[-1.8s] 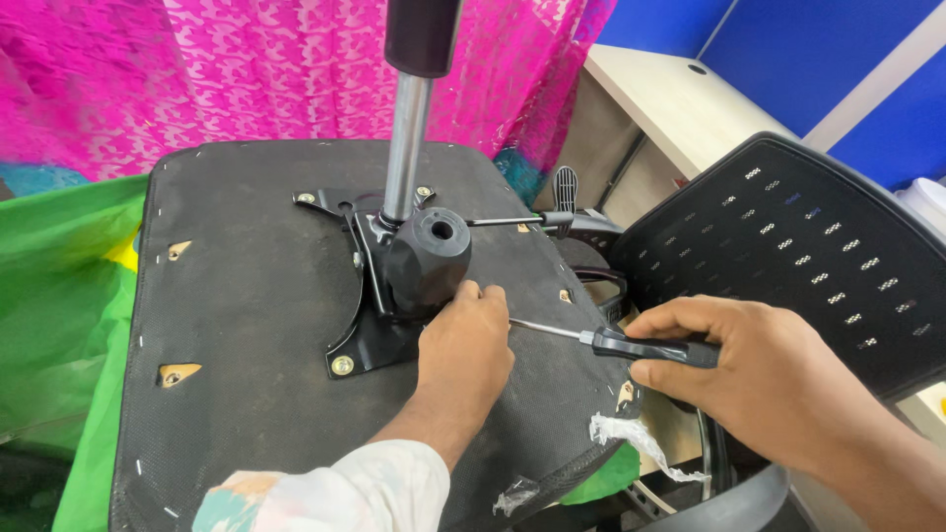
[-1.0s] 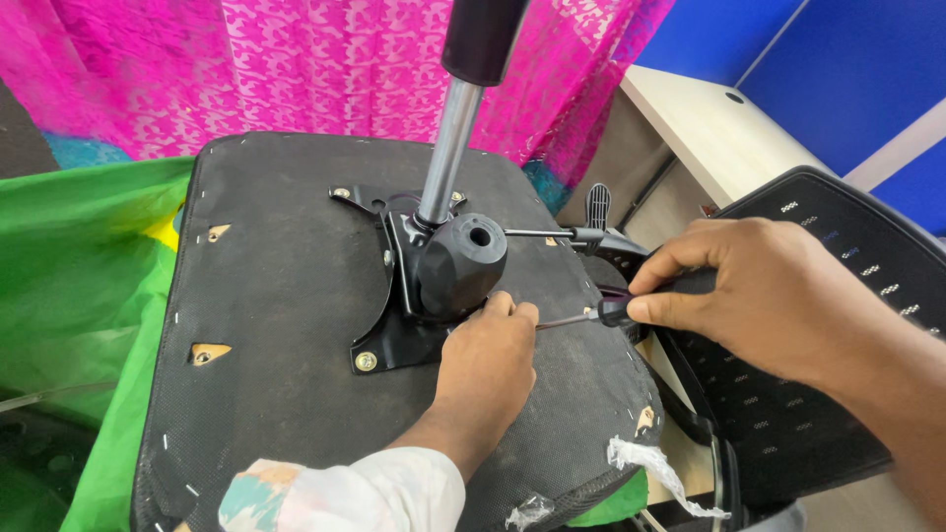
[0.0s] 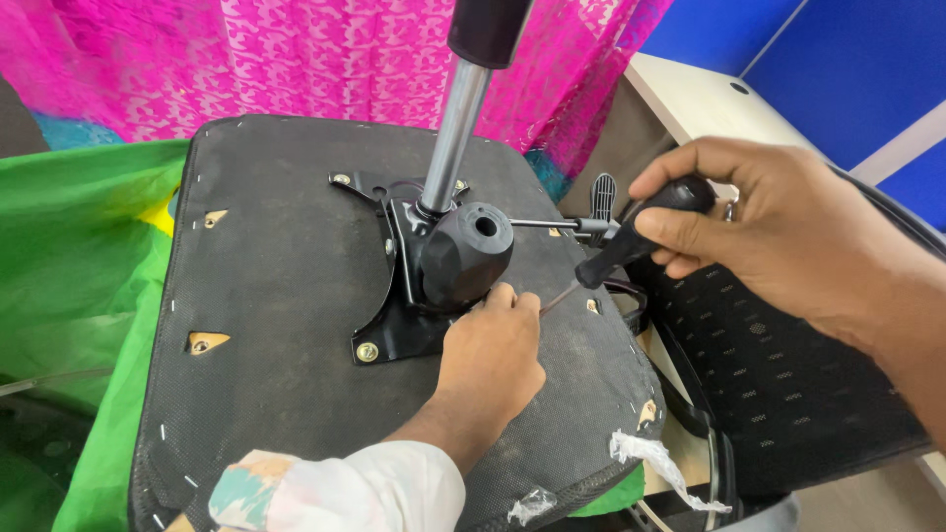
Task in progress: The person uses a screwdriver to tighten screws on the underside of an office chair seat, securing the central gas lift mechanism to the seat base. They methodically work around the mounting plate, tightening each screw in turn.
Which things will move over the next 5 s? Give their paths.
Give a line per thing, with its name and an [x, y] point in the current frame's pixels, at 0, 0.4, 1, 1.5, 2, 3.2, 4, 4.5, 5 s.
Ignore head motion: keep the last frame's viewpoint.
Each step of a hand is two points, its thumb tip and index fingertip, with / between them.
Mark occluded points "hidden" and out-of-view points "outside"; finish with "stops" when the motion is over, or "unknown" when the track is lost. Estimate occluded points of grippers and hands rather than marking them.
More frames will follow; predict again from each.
black-handled screwdriver: [596, 270] [591, 260] [587, 259] [584, 257] [586, 261] [583, 254] [586, 256] [591, 263] [588, 269]
left hand: [519, 348]/[522, 323] [526, 330]/[531, 312] [531, 326]/[532, 310] [524, 330]/[529, 304] [518, 334]/[528, 306] [520, 330]/[526, 306] [522, 334]/[528, 311] [518, 339]/[526, 312] [533, 326]/[526, 313]
right hand: [634, 225]/[628, 203] [630, 190]/[651, 202] [645, 170]/[689, 194] [636, 175]/[660, 182] [646, 198]/[617, 169] [655, 190]/[620, 165] [649, 204]/[640, 175] [629, 216]/[612, 179] [604, 214]/[638, 221]

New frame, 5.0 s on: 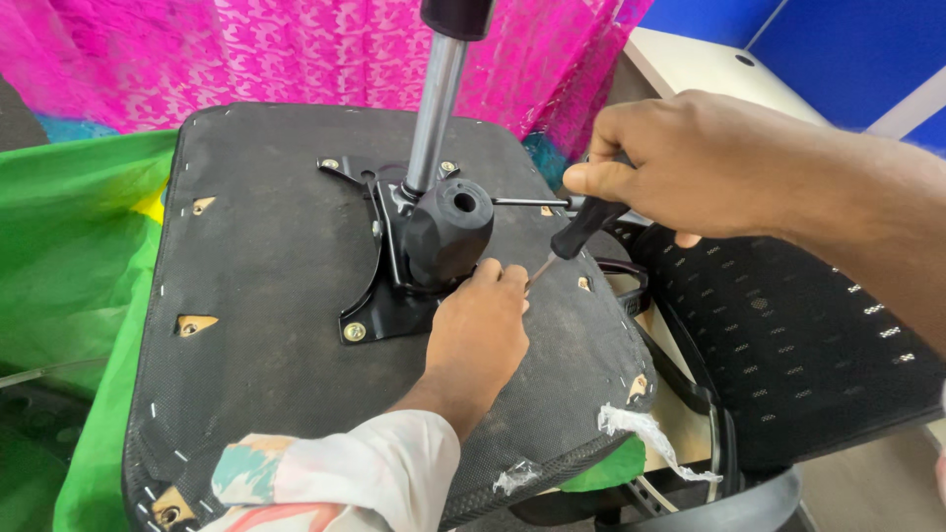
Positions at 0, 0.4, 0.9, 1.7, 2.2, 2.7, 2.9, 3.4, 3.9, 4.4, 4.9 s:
black-handled screwdriver: [569, 241] [570, 239] [568, 244] [589, 225] [557, 233] [583, 227] [583, 228] [569, 232] [573, 229] [561, 236] [584, 236]
left hand: [523, 303]/[516, 291] [521, 304]/[514, 295] [519, 304]/[512, 294] [509, 314]/[503, 308] [516, 313]/[502, 313] [520, 311]/[503, 306] [516, 313]/[503, 305] [516, 313]/[502, 307] stops
right hand: [581, 184]/[618, 190] [633, 170]/[634, 150] [605, 164]/[584, 123] [611, 186]/[574, 155] [556, 176]/[566, 177] [593, 184]/[585, 176] [573, 178]/[601, 191] [590, 187]/[595, 173] [580, 185]/[567, 148] [577, 201]/[591, 179] [578, 188]/[625, 199]

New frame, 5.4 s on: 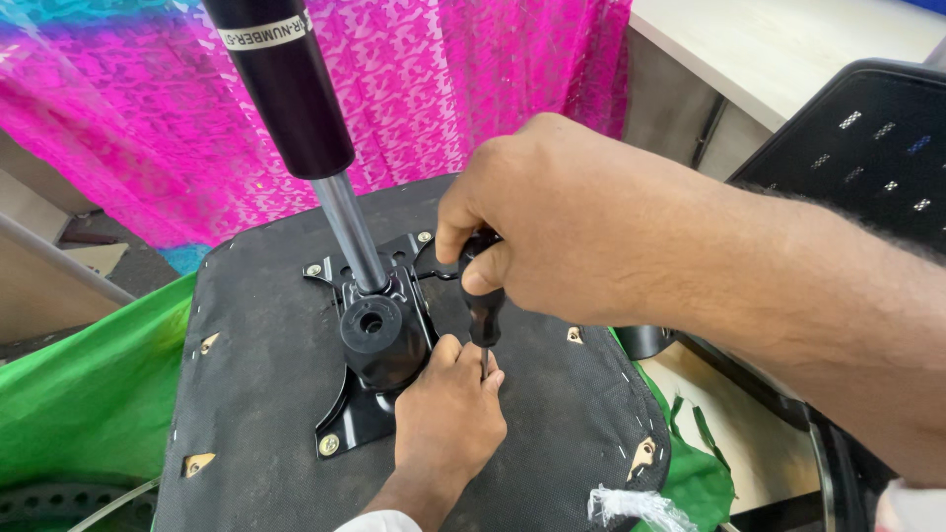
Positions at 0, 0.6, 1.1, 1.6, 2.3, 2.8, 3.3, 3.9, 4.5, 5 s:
black-handled screwdriver: [485, 327] [480, 317] [489, 315] [488, 315] [488, 311] [500, 310] [492, 306] [492, 311] [483, 311] [499, 316]
left hand: [502, 374]/[485, 372] [502, 372]/[491, 367] [501, 372]/[490, 369] [501, 365]/[490, 362] [498, 364]/[491, 360] [497, 362]/[490, 360] [500, 369]/[495, 362] [498, 363]/[489, 362] [494, 357]/[487, 360] [499, 364]/[492, 363]
right hand: [472, 284]/[468, 266] [469, 281]/[471, 245] [478, 277]/[526, 244] [519, 300]/[504, 278] [528, 297]/[504, 278] [526, 309]/[498, 278] [508, 285]/[503, 276] [529, 305]/[504, 286] [511, 319]/[476, 292] [526, 308]/[507, 290]

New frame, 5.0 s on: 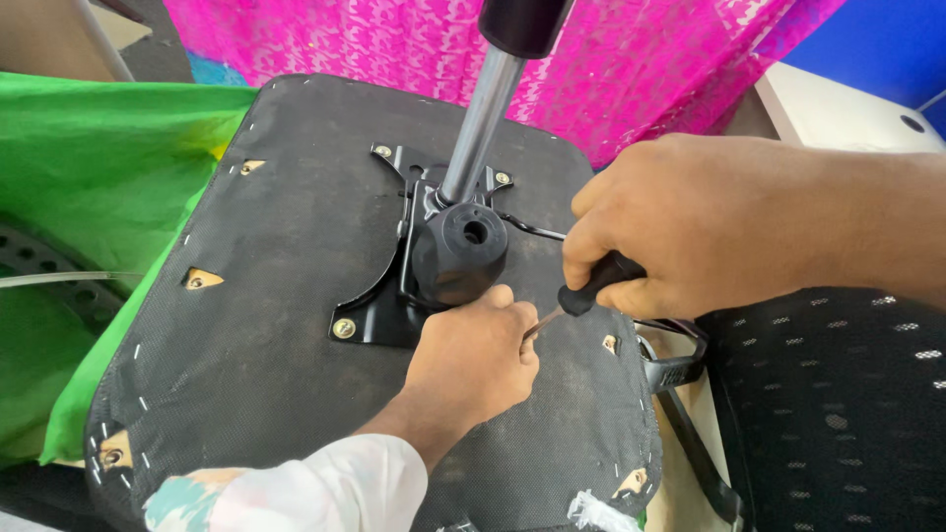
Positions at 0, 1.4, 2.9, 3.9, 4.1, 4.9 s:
black-handled screwdriver: [576, 299] [576, 276] [608, 359] outside outside outside
left hand: [529, 345]/[521, 340] [524, 343]/[517, 331] [525, 362]/[541, 348] outside outside outside
right hand: [615, 304]/[595, 277] [612, 274]/[597, 252] [639, 374]/[661, 354] outside outside outside

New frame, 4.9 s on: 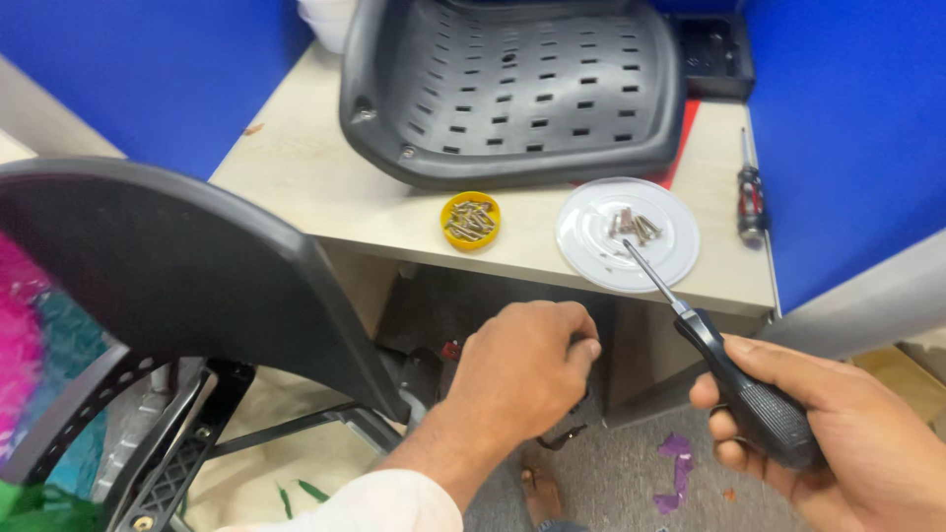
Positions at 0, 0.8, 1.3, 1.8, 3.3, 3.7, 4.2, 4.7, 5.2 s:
black-handled screwdriver: [698, 330] [756, 368] [698, 349] [466, 519] outside outside outside outside outside
left hand: [592, 345]/[586, 343] [567, 234]/[564, 227] [573, 285]/[567, 290] outside unknown
right hand: [750, 346]/[716, 371] [812, 396]/[776, 396] [757, 388]/[722, 369] outside outside outside outside outside outside

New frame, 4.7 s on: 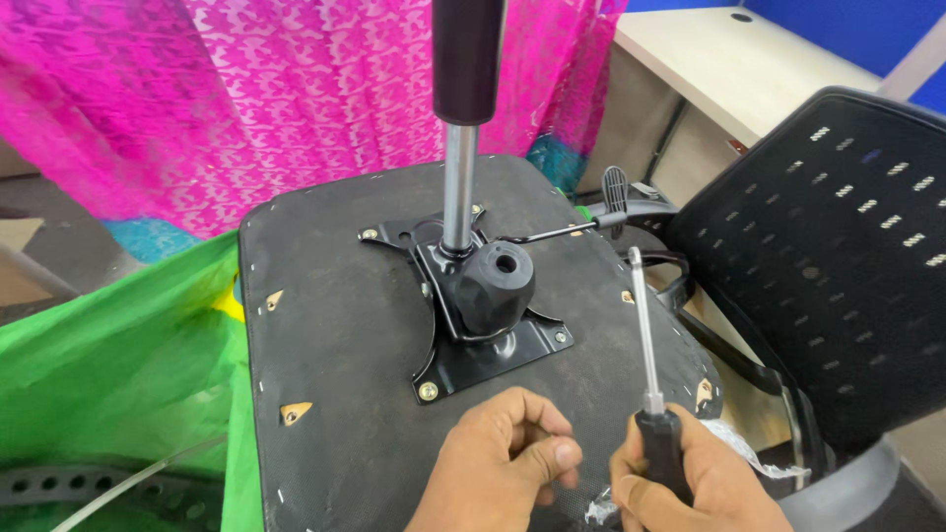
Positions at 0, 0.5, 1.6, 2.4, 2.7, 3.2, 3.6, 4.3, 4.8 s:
black-handled screwdriver: [658, 424] [591, 427] [628, 341] [381, 510] [330, 511] [323, 500] [317, 498] stops
long metal screw: hidden hidden [594, 369] outside hidden hidden hidden hidden hidden
left hand: [571, 439]/[567, 432] [588, 440]/[572, 407] [351, 437]/[347, 423] outside outside outside/[314, 524] outside/[308, 525] outside outside
right hand: [618, 479]/[628, 452] [579, 478]/[578, 451] [612, 372]/[609, 377] outside outside outside outside outside outside

